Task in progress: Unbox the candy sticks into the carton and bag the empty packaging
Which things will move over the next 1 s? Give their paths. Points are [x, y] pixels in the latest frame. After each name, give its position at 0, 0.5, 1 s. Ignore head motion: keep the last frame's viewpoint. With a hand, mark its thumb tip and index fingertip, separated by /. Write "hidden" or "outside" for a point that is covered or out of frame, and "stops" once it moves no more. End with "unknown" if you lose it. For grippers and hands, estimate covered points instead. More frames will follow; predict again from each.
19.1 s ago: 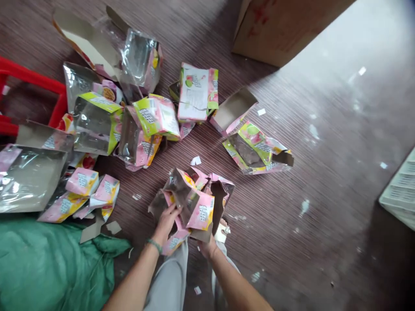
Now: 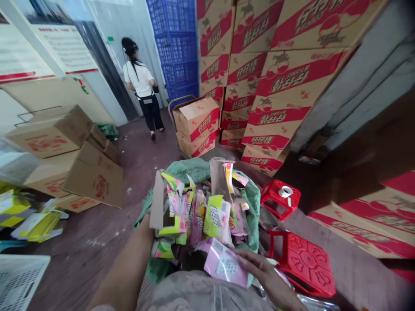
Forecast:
empty candy box with clear plastic window: [222, 178] [217, 167] [225, 156]
right hand: [238, 260]/[227, 251] [212, 198]/[222, 170] [227, 167]/[226, 164]

